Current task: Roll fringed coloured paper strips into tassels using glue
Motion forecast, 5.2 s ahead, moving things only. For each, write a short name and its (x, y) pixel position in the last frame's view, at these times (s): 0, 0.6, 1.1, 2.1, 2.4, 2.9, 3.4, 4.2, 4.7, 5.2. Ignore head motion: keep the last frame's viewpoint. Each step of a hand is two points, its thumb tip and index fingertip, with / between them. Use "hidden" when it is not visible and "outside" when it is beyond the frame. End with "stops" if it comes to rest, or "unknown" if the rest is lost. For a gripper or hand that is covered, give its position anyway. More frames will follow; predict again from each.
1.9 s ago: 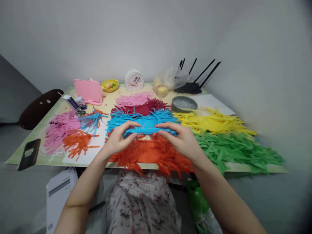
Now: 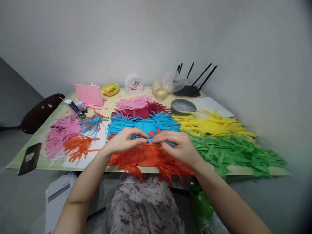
blue fringed paper tassel: (150, 140) (156, 148) (146, 129) (149, 118) (142, 119) (139, 122) (150, 133) (147, 147) (149, 153) (149, 157)
left hand: (145, 140)/(148, 142) (144, 138)/(147, 137) (148, 122)/(150, 124) (149, 106)/(151, 108) (143, 105)/(144, 106) (145, 111)/(145, 111) (150, 126)/(151, 127) (148, 142)/(149, 143) (149, 142)/(150, 147) (150, 143)/(148, 145)
right hand: (161, 142)/(152, 145) (148, 140)/(147, 142) (149, 123)/(147, 121) (158, 106)/(157, 104) (174, 105)/(176, 104) (182, 100)/(179, 100) (160, 124)/(158, 122) (151, 138)/(150, 141) (150, 138)/(150, 144) (150, 138)/(150, 145)

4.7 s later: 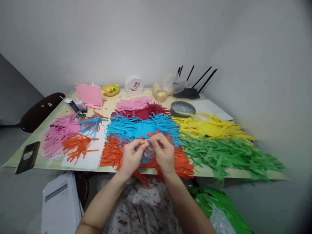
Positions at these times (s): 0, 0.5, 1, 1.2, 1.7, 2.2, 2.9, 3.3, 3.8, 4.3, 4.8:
blue fringed paper tassel: (148, 154) (148, 158) (148, 158) (149, 159) (151, 158) (150, 157) (149, 158) (148, 152) (54, 152) (74, 155) (76, 152)
left hand: (148, 143)/(149, 148) (149, 144)/(146, 146) (146, 145)/(144, 147) (148, 146)/(147, 149) (148, 147)/(147, 149) (146, 147)/(146, 148) (148, 145)/(146, 147) (147, 145)/(147, 147) (46, 150)/(55, 144) (89, 144)/(92, 143) (144, 116)/(145, 116)
right hand: (150, 139)/(148, 145) (149, 139)/(149, 146) (148, 139)/(148, 146) (151, 139)/(151, 147) (151, 141)/(150, 146) (149, 144)/(147, 146) (153, 138)/(154, 144) (152, 136)/(153, 142) (144, 146)/(143, 142) (147, 143)/(145, 142) (144, 115)/(144, 114)

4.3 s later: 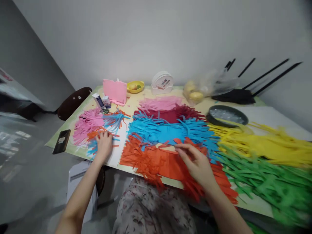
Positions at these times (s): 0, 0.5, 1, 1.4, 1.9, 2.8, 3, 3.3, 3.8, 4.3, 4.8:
dark red fringed paper tassel: (168, 115) (168, 115) (172, 113) (171, 111) (172, 111) (158, 98) (128, 72) (146, 95) (172, 145) (178, 151) (180, 153)
left hand: (111, 139)/(114, 137) (171, 117)/(173, 117) (168, 121)/(168, 118) (168, 119)/(169, 115) (170, 116)/(169, 115) (147, 81)/(144, 81) (123, 61)/(123, 60) (146, 109)/(148, 109) (157, 145)/(165, 145) (157, 146)/(168, 147) (170, 149)/(167, 152)
right hand: (178, 151)/(175, 148) (171, 116)/(171, 115) (176, 116)/(176, 118) (176, 115)/(175, 116) (178, 116)/(177, 116) (166, 118)/(167, 115) (172, 112)/(174, 108) (182, 117)/(182, 108) (183, 149)/(179, 146) (201, 154)/(189, 151) (208, 163)/(189, 152)

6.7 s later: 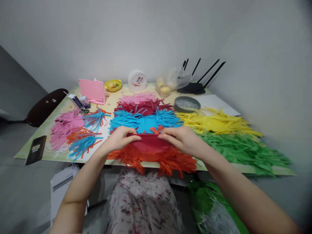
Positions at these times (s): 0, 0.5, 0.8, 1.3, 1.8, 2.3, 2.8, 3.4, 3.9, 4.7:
dark red fringed paper tassel: (149, 143) (149, 146) (148, 142) (143, 145) (146, 140) (150, 138) (150, 138) (150, 138) (150, 136) (148, 134)
left hand: (142, 138)/(131, 142) (143, 141)/(135, 145) (141, 136)/(133, 143) (140, 136)/(134, 143) (144, 146)/(144, 130) (130, 139)/(142, 131) (129, 140)/(138, 141) (141, 136)/(137, 134) (139, 132)/(138, 132) (138, 134)/(135, 133)
right hand: (159, 136)/(162, 144) (157, 140)/(164, 147) (155, 150)/(151, 133) (150, 152)/(148, 145) (160, 142)/(152, 139) (172, 139)/(157, 132) (175, 139)/(159, 134) (164, 136)/(159, 138) (163, 134)/(162, 134) (160, 134)/(156, 129)

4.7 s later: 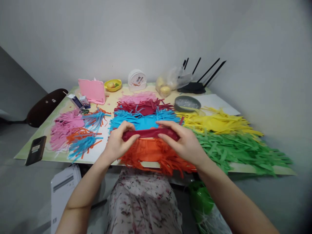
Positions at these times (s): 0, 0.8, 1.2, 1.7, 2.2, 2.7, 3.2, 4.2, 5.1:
dark red fringed paper tassel: (149, 134) (149, 136) (149, 137) (149, 136) (149, 136) (152, 139) (160, 147) (147, 125) (134, 125)
left hand: (138, 135)/(135, 133) (136, 136)/(138, 138) (139, 139)/(140, 142) (140, 137)/(138, 137) (138, 137)/(141, 139) (145, 142)/(150, 141) (144, 143)/(149, 143) (140, 115)/(142, 114) (139, 112)/(138, 114)
right hand: (160, 134)/(156, 129) (164, 136)/(160, 139) (160, 135)/(157, 134) (160, 136)/(158, 135) (161, 136)/(159, 138) (161, 143)/(153, 149) (154, 142)/(148, 143) (157, 112)/(156, 111) (167, 99)/(167, 99)

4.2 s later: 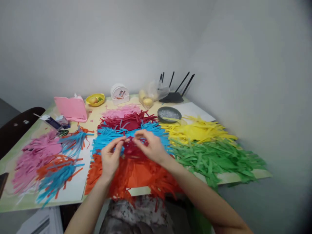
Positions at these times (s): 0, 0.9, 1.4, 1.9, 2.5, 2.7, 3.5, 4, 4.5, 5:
dark red fringed paper tassel: (131, 148) (117, 149) (122, 167) (123, 178) (119, 179) (122, 180) (63, 153) (71, 142) (74, 142) (74, 142)
left hand: (120, 141)/(123, 138) (119, 137)/(119, 138) (126, 162)/(128, 163) (126, 176)/(125, 175) (121, 177)/(121, 176) (124, 179)/(125, 172) (63, 137)/(64, 136) (95, 132)/(95, 132) (134, 130)/(133, 127) (132, 131)/(131, 130)
right hand: (138, 135)/(138, 133) (149, 117)/(148, 116) (131, 164)/(130, 161) (127, 174)/(127, 173) (125, 175)/(126, 172) (127, 172)/(131, 175) (130, 161)/(129, 159) (140, 123)/(138, 123) (137, 128)/(137, 128) (136, 127)/(136, 125)

